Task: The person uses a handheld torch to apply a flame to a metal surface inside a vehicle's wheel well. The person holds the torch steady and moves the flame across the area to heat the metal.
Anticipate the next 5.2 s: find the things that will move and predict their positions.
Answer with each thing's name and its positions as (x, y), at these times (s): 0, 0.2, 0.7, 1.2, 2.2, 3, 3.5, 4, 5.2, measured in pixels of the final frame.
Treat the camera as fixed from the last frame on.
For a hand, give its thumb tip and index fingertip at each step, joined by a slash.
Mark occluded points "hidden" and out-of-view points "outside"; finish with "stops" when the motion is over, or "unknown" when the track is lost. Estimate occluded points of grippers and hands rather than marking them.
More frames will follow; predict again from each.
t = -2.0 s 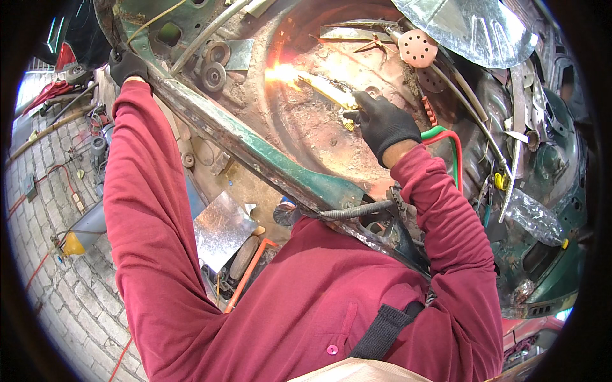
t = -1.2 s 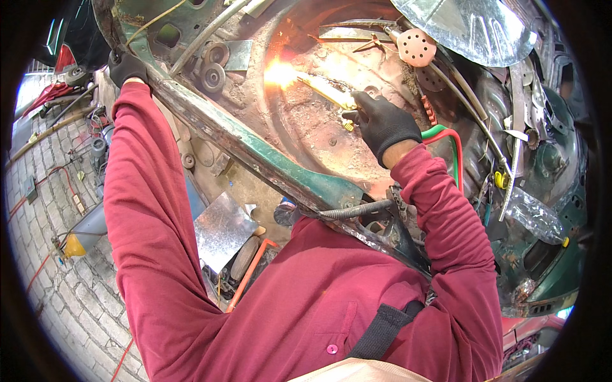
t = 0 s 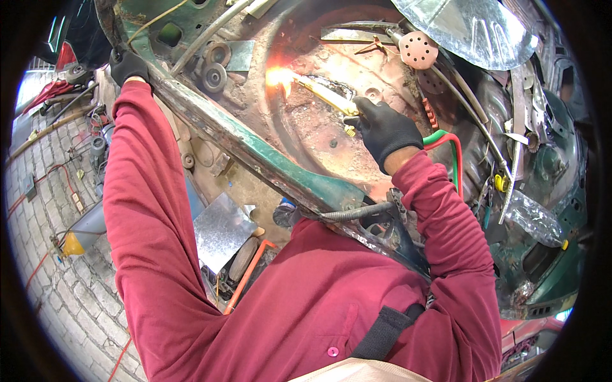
brass gas torch with hoses: (341, 103) (341, 102) (342, 105) (342, 105) (343, 108) (344, 110) (343, 113) stops
right hand: (361, 119)/(360, 104) (362, 120)/(360, 104) (363, 122)/(360, 106) (364, 122)/(360, 106) (363, 124)/(360, 109) (358, 126)/(360, 111) (360, 128)/(359, 113) (354, 127)/(366, 121) (365, 127)/(365, 118)

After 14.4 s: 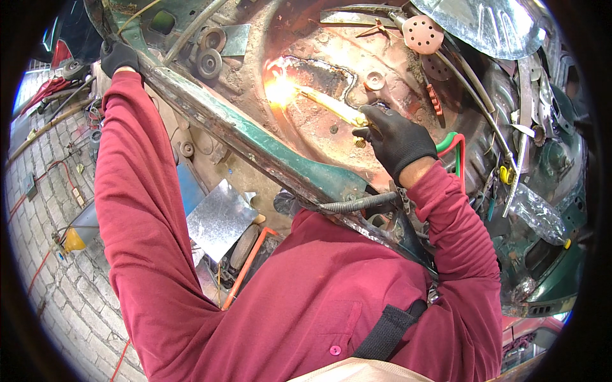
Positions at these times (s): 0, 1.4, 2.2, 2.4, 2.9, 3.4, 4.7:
brass gas torch with hoses: (350, 116) (349, 122) (363, 116) (367, 112) (358, 111) stops
left hand: (111, 35)/(112, 39) (110, 37)/(111, 40) (119, 37)/(116, 40) (134, 44)/(130, 45) (126, 56)/(122, 60) stops
right hand: (371, 130)/(366, 111) (370, 139)/(364, 118) (377, 129)/(381, 110) (381, 126)/(383, 109) (377, 120)/(380, 115) stops

